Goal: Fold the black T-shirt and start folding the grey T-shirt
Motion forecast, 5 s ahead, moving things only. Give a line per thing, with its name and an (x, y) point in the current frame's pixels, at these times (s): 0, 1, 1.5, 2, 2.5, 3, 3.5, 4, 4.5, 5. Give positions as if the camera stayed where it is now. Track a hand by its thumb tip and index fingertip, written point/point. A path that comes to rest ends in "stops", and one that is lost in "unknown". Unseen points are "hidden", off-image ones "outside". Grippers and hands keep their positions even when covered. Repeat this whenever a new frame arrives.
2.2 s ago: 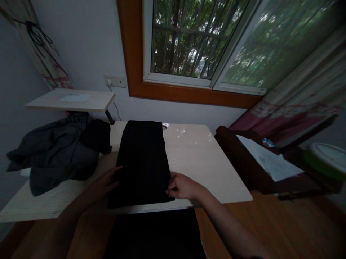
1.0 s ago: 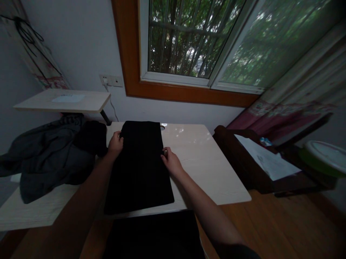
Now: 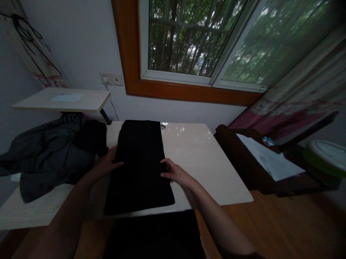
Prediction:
left hand: (124, 162)/(118, 146) (118, 168)/(122, 161) (133, 145)/(132, 138) (125, 141)/(121, 135) (121, 149)/(122, 140) (121, 160)/(116, 160) (117, 170)/(115, 170) (112, 196)/(121, 178) (112, 180)/(113, 180) (125, 138)/(119, 131)
right hand: (162, 175)/(161, 164) (163, 176)/(161, 170) (155, 171)/(153, 159) (156, 176)/(156, 161) (168, 166)/(167, 156) (169, 167)/(164, 160) (164, 177)/(159, 171) (163, 179)/(158, 169) (164, 194)/(160, 172) (163, 187)/(160, 171)

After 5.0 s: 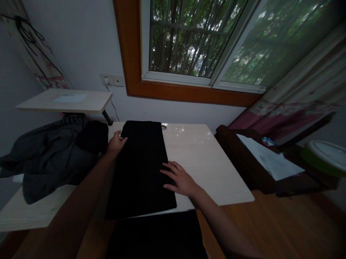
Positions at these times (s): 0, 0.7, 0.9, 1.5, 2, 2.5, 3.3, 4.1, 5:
left hand: (126, 138)/(120, 131) (129, 140)/(131, 135) (138, 142)/(139, 136) (131, 145)/(129, 137) (127, 151)/(129, 145) (125, 165)/(129, 159) (127, 143)/(125, 146) (144, 144)/(143, 136) (135, 144)/(135, 137)
right hand: (165, 187)/(162, 171) (164, 182)/(162, 175) (158, 162)/(154, 159) (157, 152)/(159, 144) (163, 158)/(161, 152) (168, 168)/(165, 163) (163, 174)/(159, 166) (161, 182)/(157, 167) (136, 146)/(136, 138)

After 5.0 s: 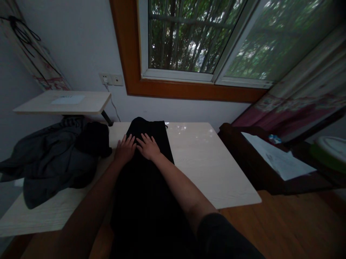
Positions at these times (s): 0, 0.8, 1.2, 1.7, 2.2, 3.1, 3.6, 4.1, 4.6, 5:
left hand: (135, 145)/(135, 137) (136, 147)/(136, 138) (134, 158)/(135, 149) (128, 181)/(133, 170) (131, 180)/(126, 162) (129, 170)/(130, 159) (137, 156)/(136, 147) (136, 150)/(136, 143) (138, 142)/(137, 135) (137, 140)/(136, 133)
right hand: (136, 147)/(137, 139) (165, 140)/(167, 133) (169, 152)/(169, 143) (170, 160)/(169, 152) (169, 176)/(167, 161) (177, 169)/(172, 164) (155, 164)/(154, 154) (165, 155)/(165, 146) (164, 143)/(165, 137) (165, 140)/(165, 134)

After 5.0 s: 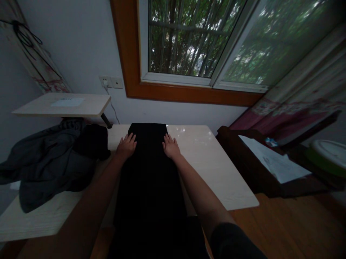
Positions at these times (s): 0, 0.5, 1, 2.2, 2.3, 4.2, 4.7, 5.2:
black T-shirt: (150, 173) (150, 172) (149, 173) (149, 172) (149, 173) (153, 176) (151, 161) (151, 160)
left hand: (136, 143)/(136, 136) (131, 154)/(131, 145) (129, 155)/(131, 147) (122, 170)/(131, 160) (121, 171)/(132, 162) (124, 194)/(133, 192) (123, 170)/(130, 164) (125, 169)/(127, 159)
right hand: (163, 143)/(164, 136) (173, 148)/(174, 141) (140, 161)/(142, 150) (177, 169)/(172, 158) (177, 171)/(171, 161) (183, 185)/(185, 187) (177, 162)/(177, 165) (177, 168)/(176, 159)

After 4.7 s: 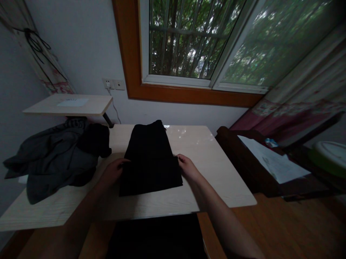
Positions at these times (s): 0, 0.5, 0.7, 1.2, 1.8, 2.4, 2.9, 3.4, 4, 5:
black T-shirt: (150, 159) (150, 159) (150, 162) (150, 171) (151, 168) (151, 181) (151, 179) (152, 179) (151, 180) (151, 165)
right hand: (175, 160)/(175, 163) (175, 166)/(174, 158) (178, 171)/(176, 163) (176, 184)/(169, 179) (172, 156)/(175, 158) (174, 178)/(176, 169) (172, 161)/(176, 162) (173, 163)/(173, 159) (172, 165)/(171, 162) (173, 135)/(173, 133)

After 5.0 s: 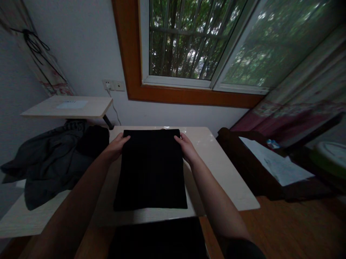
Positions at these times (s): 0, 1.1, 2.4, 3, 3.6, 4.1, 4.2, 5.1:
black T-shirt: (152, 168) (151, 170) (151, 153) (153, 158) stops
left hand: (132, 138)/(131, 136) (134, 164)/(129, 151) (128, 172)/(123, 159) (128, 182)/(128, 171) (146, 160)/(150, 152) (147, 156)/(147, 148) (145, 156)/(145, 147) (124, 164)/(128, 155)
right hand: (174, 137)/(174, 136) (172, 158)/(175, 148) unknown

